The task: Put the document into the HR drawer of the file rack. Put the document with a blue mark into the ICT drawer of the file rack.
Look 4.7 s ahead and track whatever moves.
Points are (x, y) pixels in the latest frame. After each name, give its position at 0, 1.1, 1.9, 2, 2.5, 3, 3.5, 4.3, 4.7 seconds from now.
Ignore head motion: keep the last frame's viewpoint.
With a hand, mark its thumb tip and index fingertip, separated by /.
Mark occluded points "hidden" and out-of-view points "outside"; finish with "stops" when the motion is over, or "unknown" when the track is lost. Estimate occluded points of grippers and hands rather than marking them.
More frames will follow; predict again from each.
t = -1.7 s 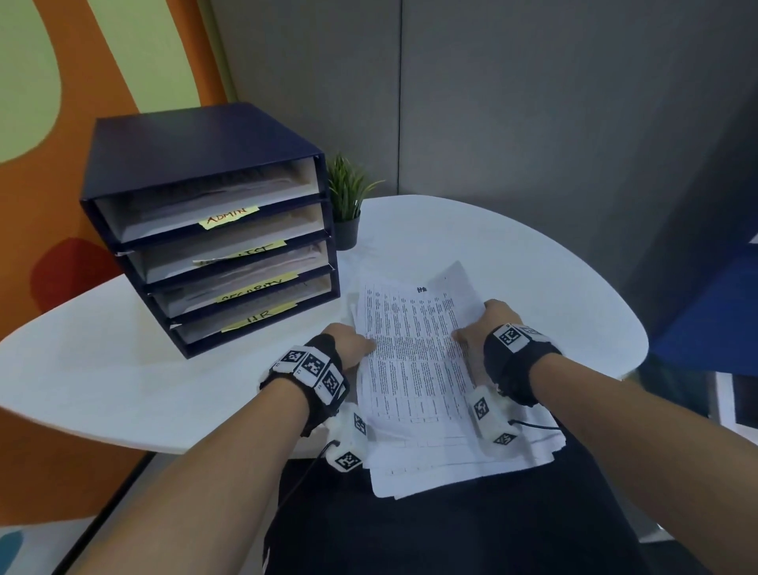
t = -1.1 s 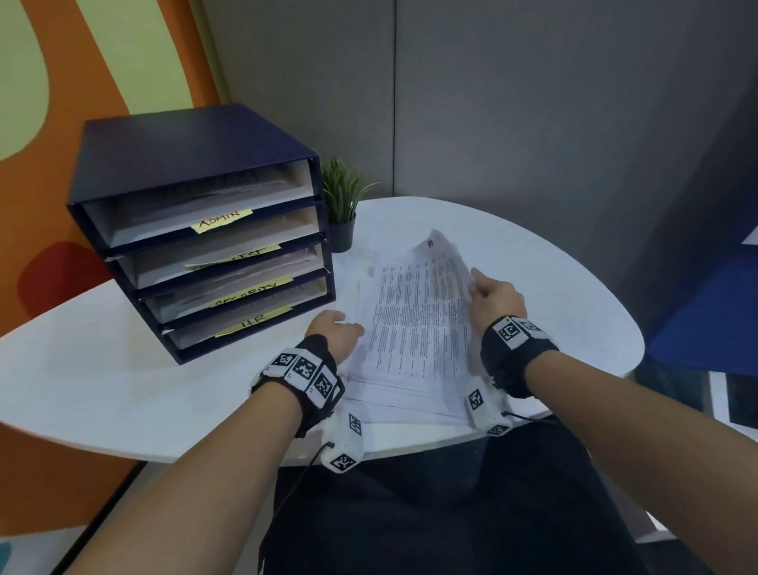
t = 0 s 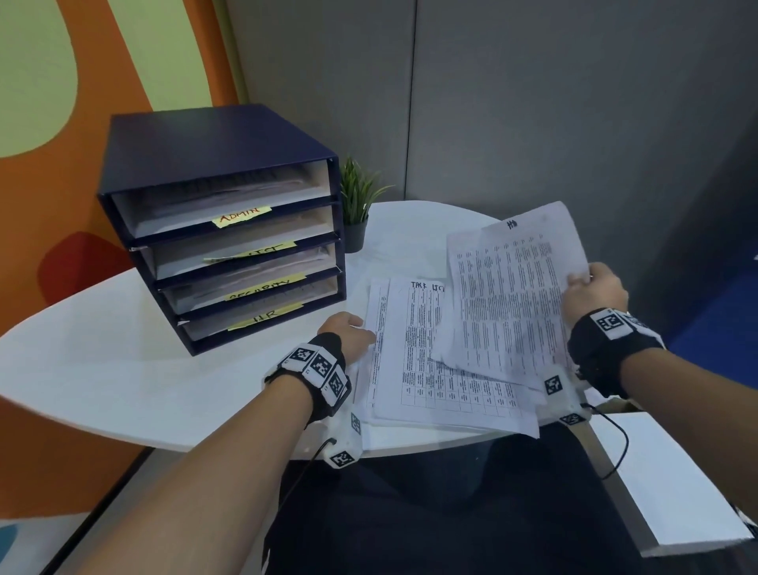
printed document marked HR: (512, 299) (325, 371) (290, 320) (285, 309) (286, 298) hidden hidden hidden hidden
document with black task list heading: (424, 358) (424, 358) (424, 358) (424, 358) (424, 358) (424, 358) (424, 358) (490, 336) (461, 305)
left hand: (371, 335)/(361, 324) (246, 340)/(240, 345) (244, 313)/(240, 327) (244, 325)/(244, 333) (244, 321)/(247, 320) (363, 313)/(352, 300) (440, 351)/(414, 323) (404, 318)/(399, 321) (377, 292)/(381, 288)
right hand: (582, 276)/(574, 281) (378, 328)/(374, 322) (340, 306)/(354, 297) (331, 297)/(348, 290) (331, 303)/(326, 291) (456, 303)/(454, 295) (521, 356)/(530, 335) (512, 347)/(518, 329) (490, 316)/(499, 314)

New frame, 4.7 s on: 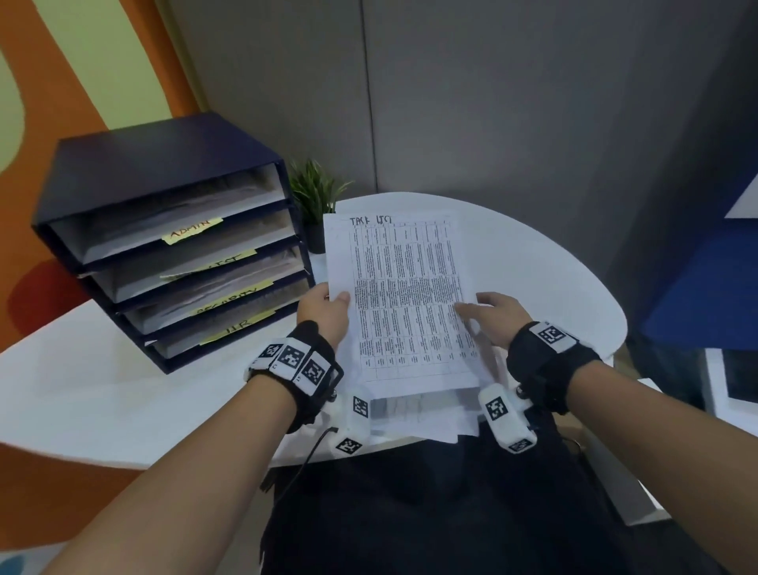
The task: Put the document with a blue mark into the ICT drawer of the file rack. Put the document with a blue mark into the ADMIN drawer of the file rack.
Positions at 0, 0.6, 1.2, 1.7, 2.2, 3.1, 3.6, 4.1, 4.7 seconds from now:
document with black task list heading: (405, 301) (320, 292) (236, 285) (201, 271) (191, 262) (183, 256) (200, 250) (212, 247) hidden
left hand: (344, 292)/(349, 288) (259, 277)/(258, 292) (173, 276)/(192, 294) (141, 289)/(146, 299) (163, 298)/(163, 302) (155, 268)/(168, 270) (163, 260)/(174, 263) (208, 253)/(216, 253) (372, 355)/(331, 319)
right hand: (460, 304)/(471, 301) (388, 304)/(378, 272) (320, 282)/(321, 270) (273, 247)/(280, 249) (258, 226)/(267, 227) (242, 242)/(245, 238) (242, 246)/(246, 249) (269, 237)/(274, 231) (452, 334)/(467, 324)

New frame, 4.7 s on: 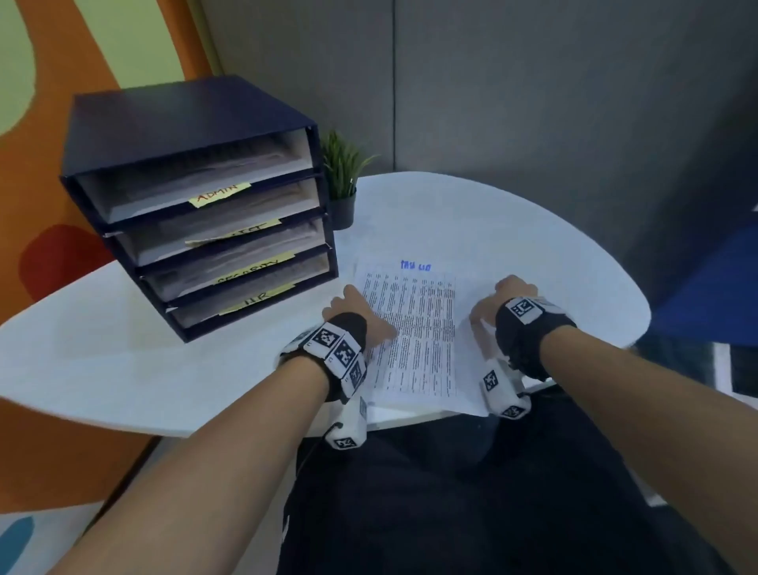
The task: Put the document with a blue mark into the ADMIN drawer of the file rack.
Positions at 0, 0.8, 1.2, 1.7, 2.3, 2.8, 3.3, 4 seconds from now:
document with blue heading: (415, 334) (432, 337) (426, 312) (401, 312) (338, 299) (256, 296) (224, 251) (214, 198)
left hand: (393, 331)/(350, 294) (391, 300)/(384, 295) (360, 276)/(357, 273) (354, 282)/(356, 265) (261, 249)/(279, 256) (190, 252)/(222, 258) (203, 260)/(224, 263) (171, 240)/(170, 237)
right hand: (473, 314)/(487, 305) (468, 303)/(469, 301) (475, 279)/(479, 277) (445, 275)/(464, 269) (392, 232)/(386, 238) (334, 229)/(328, 229) (303, 185)/(311, 189) (281, 218)/(290, 208)

